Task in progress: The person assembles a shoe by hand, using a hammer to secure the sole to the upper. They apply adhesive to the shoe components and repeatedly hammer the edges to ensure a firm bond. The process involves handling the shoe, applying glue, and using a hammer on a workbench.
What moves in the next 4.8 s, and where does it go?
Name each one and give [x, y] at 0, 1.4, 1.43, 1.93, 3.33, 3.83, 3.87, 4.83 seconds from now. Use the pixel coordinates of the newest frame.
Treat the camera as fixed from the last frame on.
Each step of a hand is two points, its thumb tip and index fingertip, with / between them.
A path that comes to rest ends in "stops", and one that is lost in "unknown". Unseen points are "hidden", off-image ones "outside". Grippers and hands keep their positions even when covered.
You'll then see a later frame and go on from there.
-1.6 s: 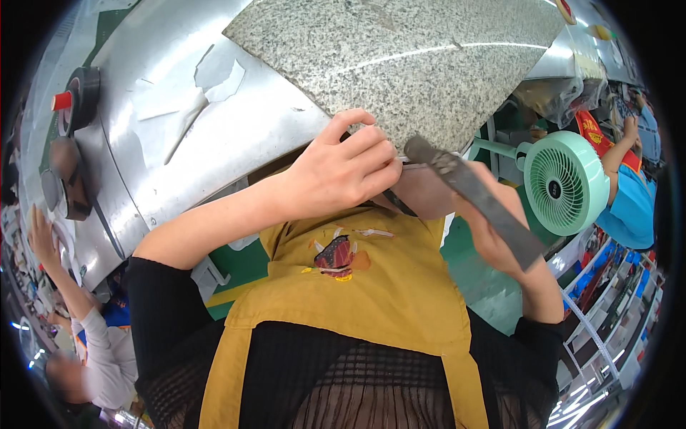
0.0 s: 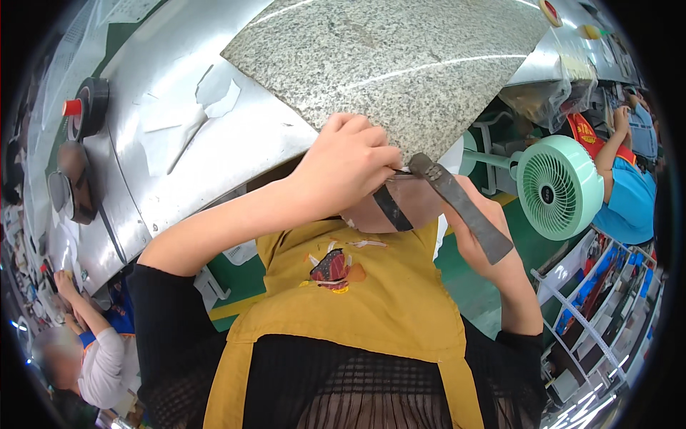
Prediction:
dark metal hammer with wooden handle: [456, 197] [436, 213] [436, 213] [451, 199] [472, 200] [443, 214] [446, 210] [483, 188]
brown shoe upper with black trim and white lining: [390, 204] [380, 206] [380, 205] [383, 204] [396, 209] [384, 212] [385, 212] [389, 222]
left hand: [385, 168]/[389, 165] [359, 181]/[377, 172] [359, 182]/[377, 173] [356, 179]/[371, 172] [375, 189]/[390, 177] [370, 185]/[384, 174] [369, 184]/[383, 173] [394, 195]/[390, 183]
right hand: [449, 214]/[439, 181] [436, 219]/[422, 182] [436, 218]/[423, 182] [435, 213]/[426, 177] [449, 213]/[444, 183] [440, 220]/[428, 189] [440, 220]/[430, 189] [464, 204]/[454, 185]

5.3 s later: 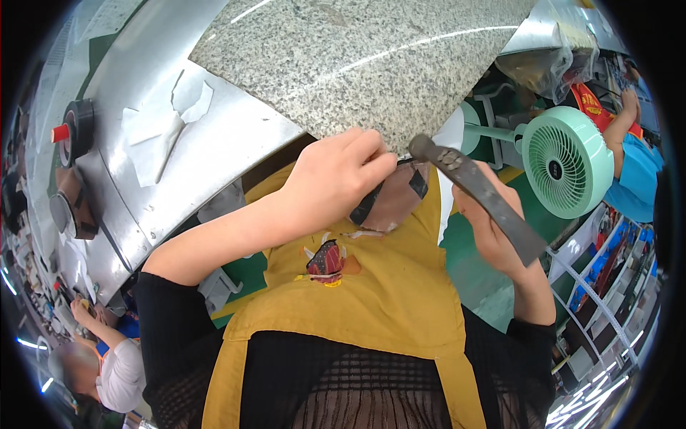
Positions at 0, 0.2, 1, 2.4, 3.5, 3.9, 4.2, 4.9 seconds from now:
dark metal hammer with wooden handle: [477, 186] [460, 195] [461, 191] [501, 167] [459, 191] [461, 193] [443, 208] [437, 204]
brown shoe upper with black trim and white lining: [390, 197] [392, 203] [384, 204] [380, 215] [378, 201] [377, 205] [374, 204] [373, 201]
left hand: [373, 169]/[387, 158] [370, 176]/[389, 162] [363, 176]/[384, 165] [396, 183]/[395, 173] [372, 170]/[385, 159] [366, 175]/[389, 162] [363, 172]/[382, 159] [363, 169]/[373, 163]
right hand: [454, 202]/[449, 170] [446, 213]/[438, 172] [447, 221]/[432, 177] [481, 178]/[471, 171] [445, 198]/[434, 170] [449, 196]/[436, 172] [445, 208]/[433, 177] [430, 210]/[423, 174]

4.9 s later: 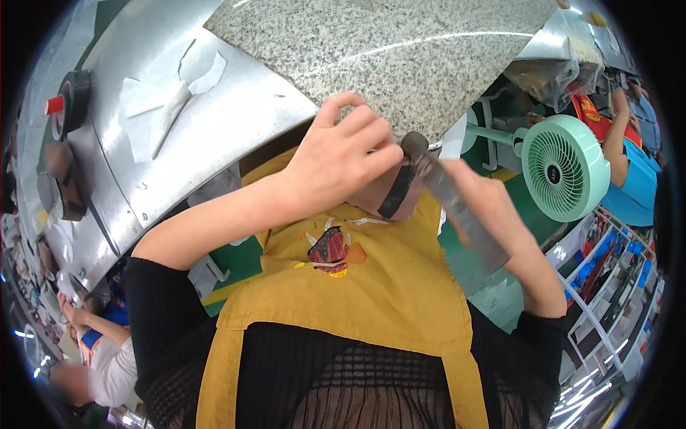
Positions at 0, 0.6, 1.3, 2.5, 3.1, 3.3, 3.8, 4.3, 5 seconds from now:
dark metal hammer with wooden handle: [450, 196] [481, 172] [500, 172] [453, 200] [498, 172] [470, 189] [474, 187] [475, 179] [465, 181]
brown shoe upper with black trim and white lining: [384, 190] [388, 192] [399, 192] [385, 194] [392, 192] [393, 193] [391, 195] stops
left hand: [375, 158]/[387, 152] [376, 157]/[382, 151] [394, 159]/[408, 150] [375, 163]/[391, 154] [386, 156]/[393, 151] [393, 149]/[402, 143] [383, 162]/[394, 155] [375, 161]/[391, 156] [372, 162]/[385, 157]
right hand: [443, 202]/[439, 166] [455, 194]/[449, 168] [476, 187]/[467, 159] [444, 209]/[439, 179] [467, 192]/[459, 162] [464, 201]/[455, 161] [463, 196]/[452, 167] [458, 193]/[449, 162] [454, 194]/[439, 161]

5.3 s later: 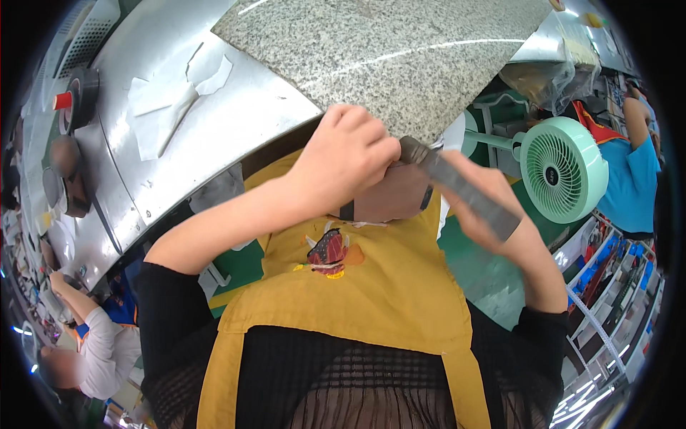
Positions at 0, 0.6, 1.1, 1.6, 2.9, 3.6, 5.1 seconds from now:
dark metal hammer with wooden handle: [459, 182] [482, 174] [462, 183] [432, 51] [444, 60] [507, 92] [487, 150]
left hand: [375, 159]/[382, 155] [380, 159]/[393, 154] [387, 161]/[396, 150] [384, 179]/[378, 167] [390, 148]/[396, 136] [391, 159]/[415, 143] [381, 158]/[395, 147]
right hand: [443, 194]/[434, 165] [461, 175]/[454, 156] [454, 191]/[445, 160] [445, 81]/[446, 55] [422, 149]/[429, 138] [483, 116]/[478, 95] [467, 173]/[458, 142]

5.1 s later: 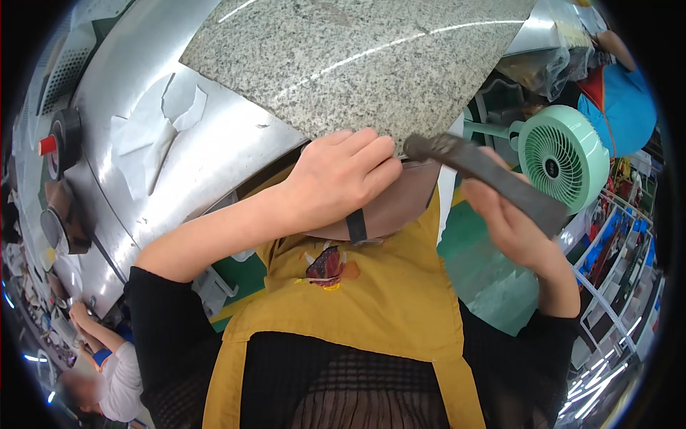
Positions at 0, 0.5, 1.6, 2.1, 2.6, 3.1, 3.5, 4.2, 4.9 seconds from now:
dark metal hammer with wooden handle: [485, 169] [486, 167] [502, 159] [476, 182] [490, 167] [463, 196] [442, 198] [435, 211] [462, 192]
brown shoe upper with black trim and white lining: [381, 206] [375, 204] [372, 203] [374, 209] [377, 210] [373, 207] stops
left hand: [373, 177]/[387, 165] [365, 169]/[383, 161] [368, 168]/[372, 166] [365, 179]/[391, 163] [363, 177]/[383, 165] [358, 181]/[375, 171] [356, 179]/[362, 170] [354, 185]/[364, 177] [372, 165]/[378, 158]
right hand: [463, 194]/[453, 162] [458, 205]/[448, 161] [479, 178]/[466, 154] [463, 198]/[448, 165] [452, 201]/[445, 165] [448, 209]/[436, 170] [433, 213]/[423, 176] [430, 213]/[417, 177] [448, 207]/[440, 162]

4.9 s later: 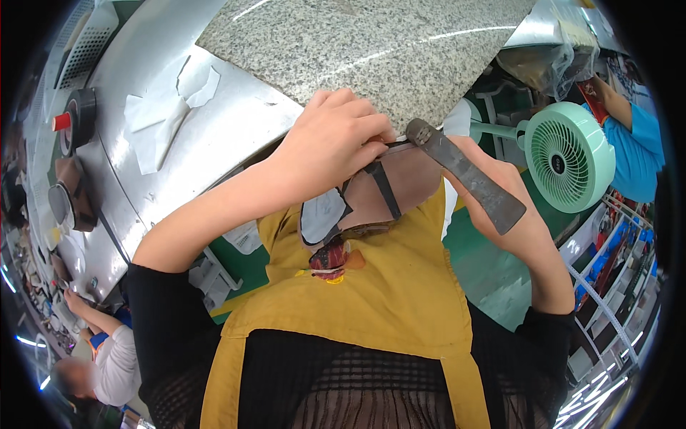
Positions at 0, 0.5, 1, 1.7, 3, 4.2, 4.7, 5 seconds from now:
dark metal hammer with wooden handle: [463, 169] [476, 152] [461, 159] [475, 146] [442, 184] [432, 186] [436, 184] [431, 188]
left hand: [374, 146]/[381, 138] [366, 158]/[374, 151] [357, 161]/[377, 149] [358, 166]/[375, 154] [357, 163]/[369, 154] [356, 201]/[367, 182] stops
right hand: [449, 186]/[441, 141] [456, 175]/[441, 140] [444, 189]/[433, 140] [450, 183]/[437, 137] [429, 204]/[416, 156] [419, 202]/[410, 157] [423, 207]/[413, 153] [421, 202]/[406, 159]

